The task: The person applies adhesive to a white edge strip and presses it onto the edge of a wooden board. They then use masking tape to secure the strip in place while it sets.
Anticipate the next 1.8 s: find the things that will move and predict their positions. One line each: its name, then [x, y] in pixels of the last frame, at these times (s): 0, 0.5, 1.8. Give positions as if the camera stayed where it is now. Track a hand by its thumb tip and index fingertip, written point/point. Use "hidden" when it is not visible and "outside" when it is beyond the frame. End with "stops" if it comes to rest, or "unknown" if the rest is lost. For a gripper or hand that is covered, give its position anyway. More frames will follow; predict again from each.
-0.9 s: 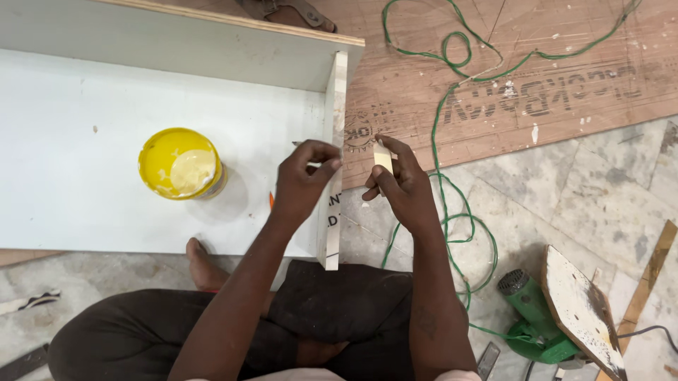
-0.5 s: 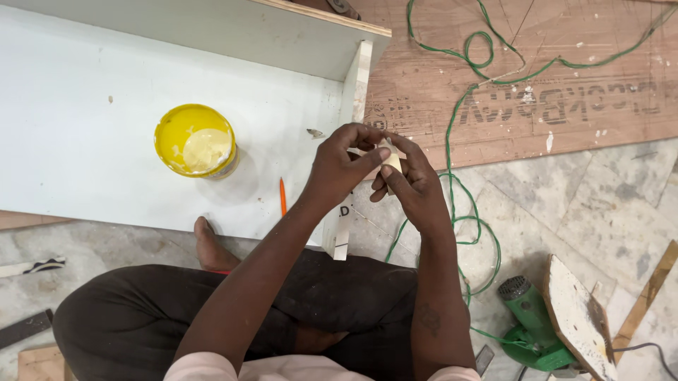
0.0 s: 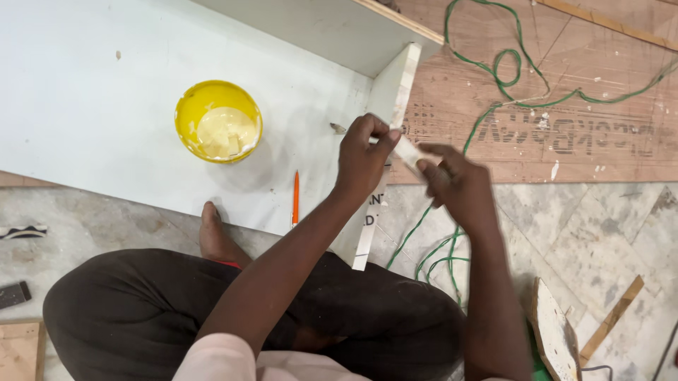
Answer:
masking tape roll: [432, 167] [430, 101] [444, 111]
left hand: [396, 133]/[385, 139] [391, 93]/[392, 102] [409, 114]/[401, 102]
right hand: [417, 165]/[424, 144] [413, 92]/[420, 94] [420, 98]/[429, 99]

